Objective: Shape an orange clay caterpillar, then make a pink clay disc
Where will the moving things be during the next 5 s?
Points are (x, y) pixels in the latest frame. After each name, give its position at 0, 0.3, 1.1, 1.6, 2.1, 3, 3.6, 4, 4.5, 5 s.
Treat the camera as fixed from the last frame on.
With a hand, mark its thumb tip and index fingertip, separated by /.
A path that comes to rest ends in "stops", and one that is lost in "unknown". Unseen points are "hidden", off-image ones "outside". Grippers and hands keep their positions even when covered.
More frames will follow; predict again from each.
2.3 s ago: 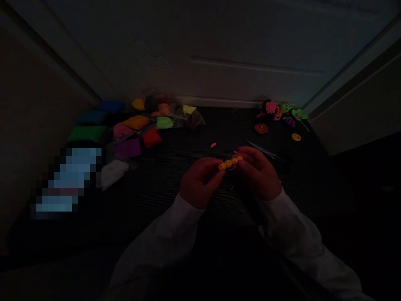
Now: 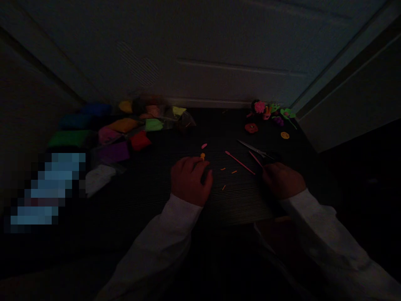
flat pink plastic clay knife: (259, 164) (269, 165) (242, 177) (242, 178) (242, 179) (264, 167) (265, 174) stops
left hand: (210, 172)/(209, 164) (233, 174)/(231, 170) (228, 171)/(229, 170) (230, 171)/(230, 171) (226, 168)/(227, 168) (230, 172)/(231, 171) (228, 188)/(225, 186) (223, 162)/(221, 162) (199, 144)/(198, 144) (196, 144)/(197, 144)
right hand: (265, 171)/(265, 171) (271, 172)/(272, 170) (246, 187)/(245, 180) (246, 188)/(245, 181) (245, 187)/(244, 181) (269, 177)/(268, 167) (239, 175)/(238, 170) (244, 172)/(241, 168) (240, 173)/(238, 169) (239, 174)/(238, 171)

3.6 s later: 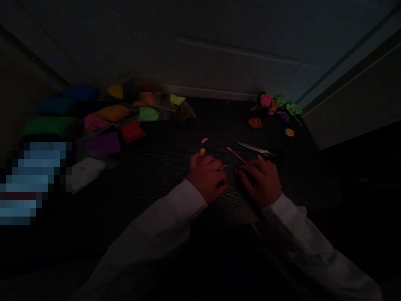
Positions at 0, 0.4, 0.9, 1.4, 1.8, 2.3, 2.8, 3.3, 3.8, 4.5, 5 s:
left hand: (229, 187)/(226, 185) (224, 159)/(222, 158) (199, 138)/(198, 138) stops
right hand: (241, 174)/(240, 168) (246, 170)/(243, 166) (241, 171)/(239, 167) (240, 172)/(239, 169) (240, 172)/(239, 169) (240, 171)/(239, 169) (238, 190)/(236, 187) (245, 201)/(235, 188) (243, 203)/(234, 187) (243, 205)/(233, 188) (242, 205)/(234, 184)

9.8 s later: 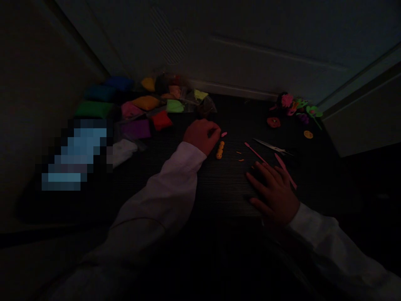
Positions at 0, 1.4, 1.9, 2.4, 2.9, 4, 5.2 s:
left hand: (219, 130)/(219, 132) (240, 145)/(240, 143) (241, 148)/(241, 147) (241, 147)/(241, 147) (243, 150)/(241, 146) (243, 149)/(246, 147) (243, 148)/(244, 147)
right hand: (251, 201)/(246, 177) (254, 156)/(252, 151) (248, 152)/(247, 147) stops

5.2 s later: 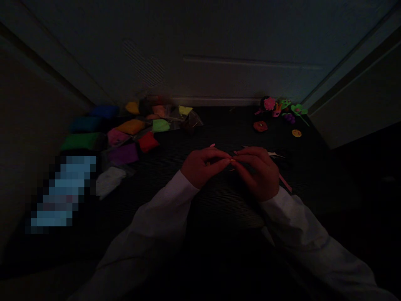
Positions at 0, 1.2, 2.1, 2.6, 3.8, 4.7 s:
tiny orange clay strip: (231, 159) (232, 161) (233, 160) (233, 160) (197, 139) (194, 143)
left hand: (229, 161)/(231, 159) (230, 161)/(230, 163) (230, 162)/(230, 162) (230, 163)/(231, 160) (196, 141)/(195, 140) (194, 144)/(193, 143)
right hand: (236, 166)/(235, 159) (236, 167)/(235, 160) (237, 167)/(237, 161) (237, 167)/(237, 161) (206, 158)/(211, 156) (203, 160)/(203, 154)

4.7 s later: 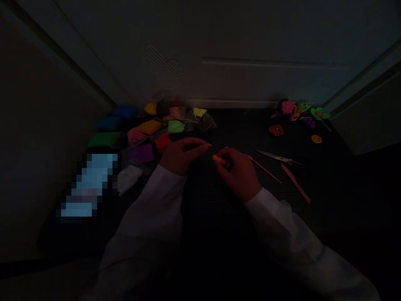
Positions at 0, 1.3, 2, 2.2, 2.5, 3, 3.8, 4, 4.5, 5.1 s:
orange clay caterpillar: (219, 160) (223, 156) (225, 154) (226, 157) (227, 159) (228, 158) (227, 155) (227, 156) (220, 163) (219, 167)
tiny orange clay strip: (210, 145) (216, 151) (217, 149) (218, 150) (220, 153) (222, 152) (220, 146) (221, 147) (218, 145) (230, 155)
left hand: (210, 147)/(208, 145) (216, 152)/(214, 151) (218, 154)/(219, 144) (219, 154)/(220, 147) (219, 155)/(219, 153) (220, 153)/(221, 151) (221, 154)/(223, 145) (223, 155)/(225, 149) (220, 151)/(220, 148) (226, 160)/(227, 158)
right hand: (218, 163)/(217, 157) (221, 159)/(222, 152) (223, 160)/(225, 150) (224, 163)/(223, 151) (225, 166)/(225, 154) (226, 164)/(227, 153) (227, 163)/(228, 149) (224, 165)/(227, 149) (233, 164)/(225, 149) (237, 161)/(231, 151)

